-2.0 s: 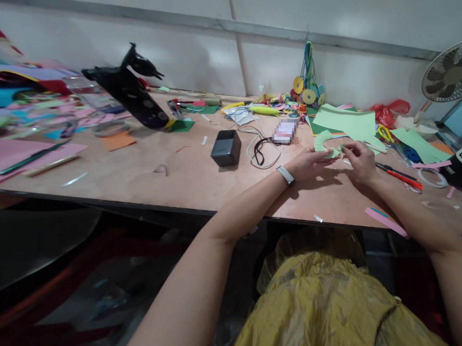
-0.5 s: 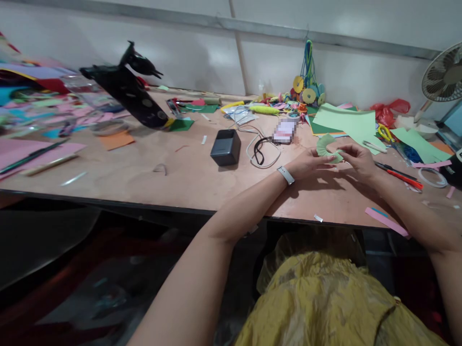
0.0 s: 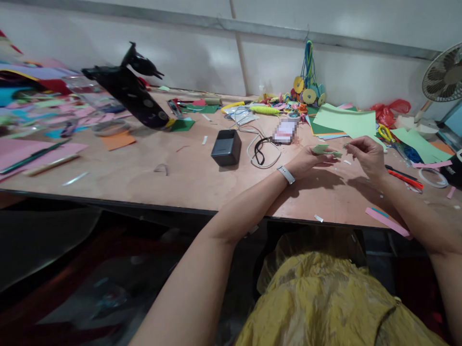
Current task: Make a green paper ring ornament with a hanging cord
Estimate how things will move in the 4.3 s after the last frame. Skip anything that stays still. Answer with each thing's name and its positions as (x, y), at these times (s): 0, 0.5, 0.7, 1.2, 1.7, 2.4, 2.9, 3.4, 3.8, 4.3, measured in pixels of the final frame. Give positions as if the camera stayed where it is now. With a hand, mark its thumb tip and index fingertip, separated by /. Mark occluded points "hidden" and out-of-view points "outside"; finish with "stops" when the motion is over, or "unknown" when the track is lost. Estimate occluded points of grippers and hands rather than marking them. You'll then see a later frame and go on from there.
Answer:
right hand: (344, 144)/(346, 146) (342, 150)/(341, 153) (340, 151)/(340, 154) (341, 151)/(340, 154) (340, 152)/(340, 155) (342, 151)/(340, 154) (341, 151)/(341, 154) (341, 153)/(339, 157) stops

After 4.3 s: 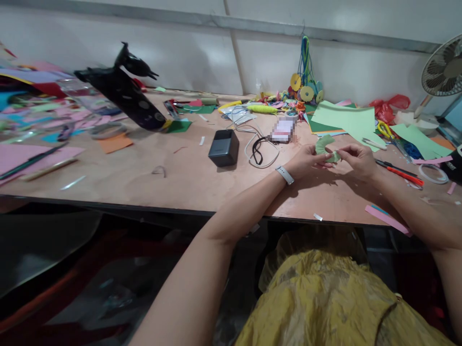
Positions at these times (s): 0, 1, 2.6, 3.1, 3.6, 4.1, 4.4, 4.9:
green paper ring: (326, 148) (325, 143) (316, 135) (320, 140) (321, 140) (320, 141) (318, 142) (321, 149)
left hand: (334, 155)/(333, 154) (332, 147)/(332, 155) (324, 138)/(325, 141) (326, 142)/(329, 144) (328, 144)/(332, 145) (329, 145)/(332, 147) (327, 146)/(328, 146) (330, 148)/(329, 150)
right hand: (337, 152)/(336, 155) (333, 156)/(331, 148) (342, 144)/(344, 149) (335, 154)/(332, 155) (330, 155)/(339, 154) (339, 147)/(342, 149) (341, 149)/(337, 151) (341, 155)/(333, 155)

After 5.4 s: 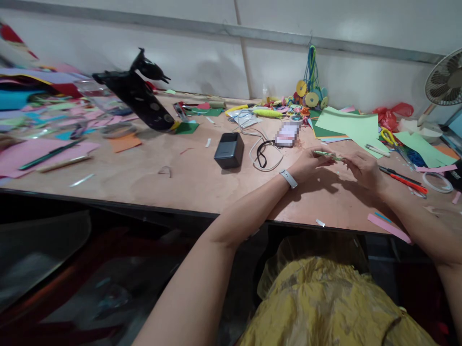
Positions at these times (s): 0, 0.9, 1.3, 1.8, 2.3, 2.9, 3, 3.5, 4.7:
green paper ring: (326, 155) (327, 155) (327, 155) (327, 156) (328, 156) (330, 156) (330, 155) (331, 157) (340, 160)
left hand: (337, 157)/(334, 157) (337, 157)/(334, 158) (337, 158)/(335, 158) (338, 161)/(334, 161) (338, 159)/(337, 161) (341, 158)/(341, 165) (341, 157)/(342, 165) (343, 168)/(339, 173) unknown
right hand: (344, 161)/(337, 162) (345, 162)/(337, 161) (345, 163)/(337, 162) (343, 161)/(337, 165) (342, 164)/(336, 163) (340, 160)/(336, 161) (342, 157)/(338, 158) (343, 158)/(341, 162) (330, 173)/(338, 150)

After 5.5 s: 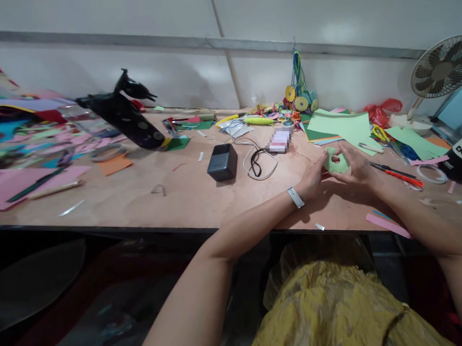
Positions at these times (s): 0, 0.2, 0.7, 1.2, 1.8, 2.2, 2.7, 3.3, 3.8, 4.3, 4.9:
green paper ring: (335, 161) (334, 165) (335, 166) (335, 163) (332, 162) (325, 169) (326, 170) (324, 165) (318, 162) stops
spool of yellow cord: (259, 120) (259, 120) (259, 120) (259, 120) (259, 120) (259, 120) (259, 120) (259, 120) (259, 120) (265, 122) (293, 100)
left hand: (327, 151)/(337, 154) (331, 154)/(334, 154) (328, 157)/(334, 157) (333, 158)/(334, 159) (334, 160)/(334, 162) (320, 144)/(333, 159) (321, 144)/(335, 159) (318, 142)/(327, 155) (305, 138)/(305, 141) (265, 126)/(264, 119) (288, 112)/(291, 104)
right hand: (330, 176)/(333, 144) (332, 181)/(331, 147) (332, 180)/(331, 149) (332, 177)/(332, 144) (332, 174)/(331, 146) (325, 185)/(322, 151) (325, 185)/(322, 153) (322, 178)/(320, 153) (316, 174)/(316, 152) (314, 178)/(313, 153) (318, 169)/(318, 148)

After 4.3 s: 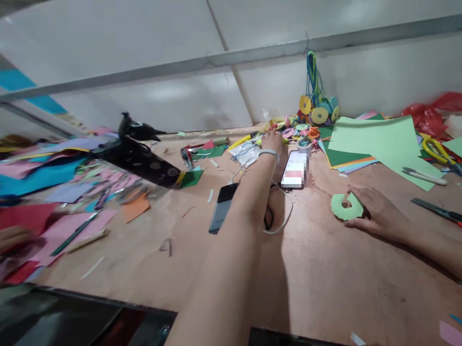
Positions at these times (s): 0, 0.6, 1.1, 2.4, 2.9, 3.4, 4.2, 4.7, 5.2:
spool of yellow cord: (282, 140) (314, 122) (379, 233) (350, 269) outside (414, 338) (387, 222) (390, 217) (413, 232)
left hand: (282, 144)/(281, 136) (309, 133)/(311, 121) (372, 187)/(367, 179) (364, 219)/(365, 217) (373, 196)/(366, 198) (372, 167)/(367, 178) (379, 171)/(378, 173) (392, 187)/(380, 161) (410, 221)/(402, 197)
right hand: (347, 222)/(344, 188) (352, 212)/(350, 179) (374, 219)/(364, 206) (387, 222)/(378, 216) (397, 202)/(391, 201) (369, 222)/(372, 227) (371, 178)/(373, 187) (373, 176)/(373, 179) (380, 178)/(378, 178)

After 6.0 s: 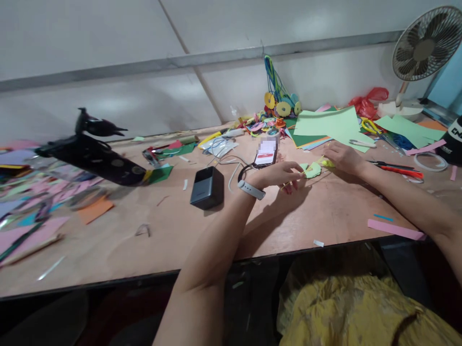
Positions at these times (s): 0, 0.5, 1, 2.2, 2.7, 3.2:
spool of yellow cord: (329, 163) (340, 173) stops
left hand: (308, 178)/(303, 178) (322, 134)/(317, 145) unknown
right hand: (322, 162)/(322, 159) (323, 156)/(317, 156) (323, 153)/(320, 158) (323, 154)/(329, 156) (328, 148)/(335, 149) (328, 150)/(333, 152)

